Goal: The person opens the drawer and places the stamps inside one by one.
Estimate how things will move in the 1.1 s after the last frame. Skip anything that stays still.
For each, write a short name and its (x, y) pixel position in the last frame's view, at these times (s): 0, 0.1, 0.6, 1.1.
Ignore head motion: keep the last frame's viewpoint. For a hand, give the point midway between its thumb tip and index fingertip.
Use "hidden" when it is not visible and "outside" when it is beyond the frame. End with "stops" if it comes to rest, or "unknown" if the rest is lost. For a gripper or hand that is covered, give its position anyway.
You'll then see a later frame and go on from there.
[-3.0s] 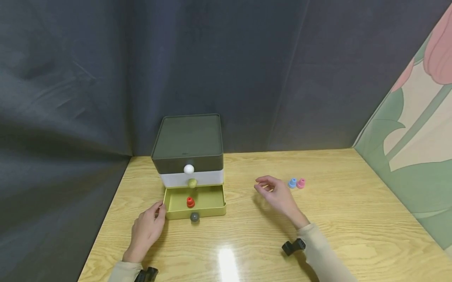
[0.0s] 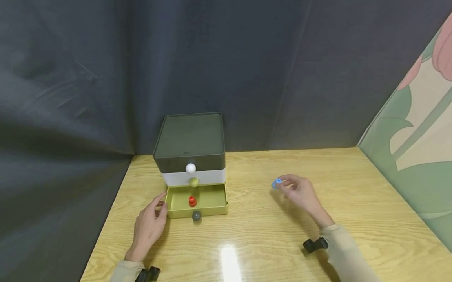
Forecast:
blue stamp: (276, 183) (273, 184) (255, 188) (234, 188)
right hand: (281, 183) (278, 184) (260, 187) (240, 189)

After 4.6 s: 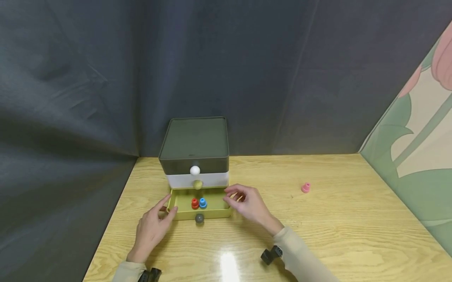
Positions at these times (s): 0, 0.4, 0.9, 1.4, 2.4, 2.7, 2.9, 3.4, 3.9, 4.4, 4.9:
pink stamp: (306, 188) (306, 188) (306, 188) (306, 188) (307, 187) (306, 187) (305, 187) (304, 188) (296, 190) (285, 191) (265, 192)

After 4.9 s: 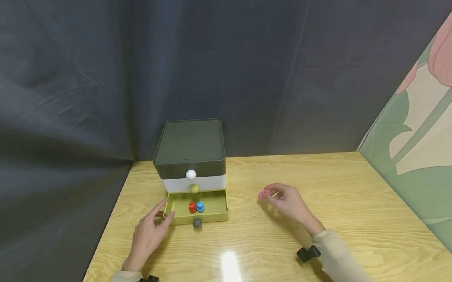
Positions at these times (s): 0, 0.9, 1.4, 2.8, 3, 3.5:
pink stamp: (263, 194) (233, 195) (223, 198) (210, 205) stops
right hand: (268, 194) (237, 196) (228, 199) (214, 206) stops

